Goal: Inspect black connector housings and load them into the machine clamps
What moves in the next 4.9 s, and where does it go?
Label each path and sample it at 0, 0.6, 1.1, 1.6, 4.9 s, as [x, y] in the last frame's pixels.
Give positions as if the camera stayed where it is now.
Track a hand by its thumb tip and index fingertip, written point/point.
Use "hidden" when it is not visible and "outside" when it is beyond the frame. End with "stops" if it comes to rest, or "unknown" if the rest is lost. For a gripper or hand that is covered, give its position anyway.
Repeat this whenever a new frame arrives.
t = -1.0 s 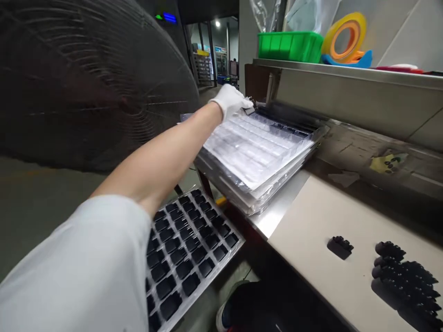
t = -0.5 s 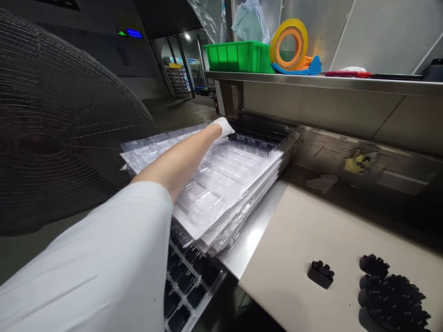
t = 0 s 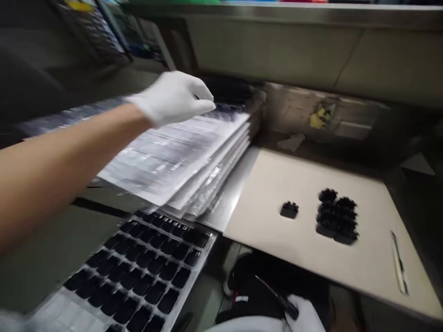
black connector housing: [289, 210] [288, 228] [247, 300] [260, 311] hidden
black air blow gun: [287, 306] outside outside outside hidden
left hand: [211, 109]/[210, 109] [294, 239]/[295, 217] [254, 311]/[249, 302] [268, 324]/[263, 313] [330, 188]/[328, 183]
right hand: [280, 303]/[282, 296] outside outside outside [389, 268]/[387, 253]

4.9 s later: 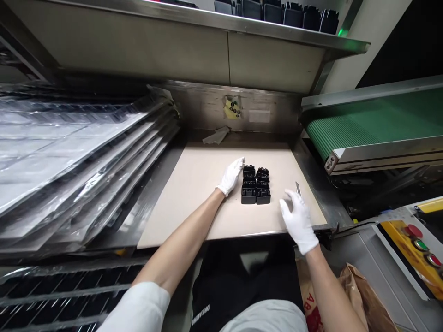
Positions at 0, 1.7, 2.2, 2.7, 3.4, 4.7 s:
right hand: [285, 203]/[286, 193] [258, 159]/[253, 167] [256, 168]/[254, 167] [260, 159]/[255, 167] stops

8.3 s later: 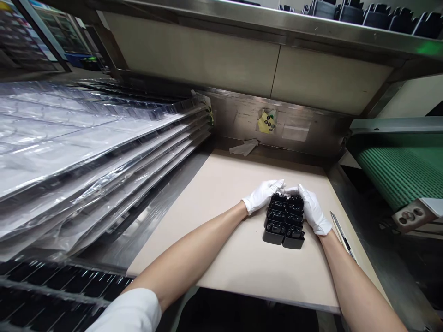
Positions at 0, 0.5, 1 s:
left hand: [287, 178]/[287, 189] [283, 180]/[289, 174] unknown

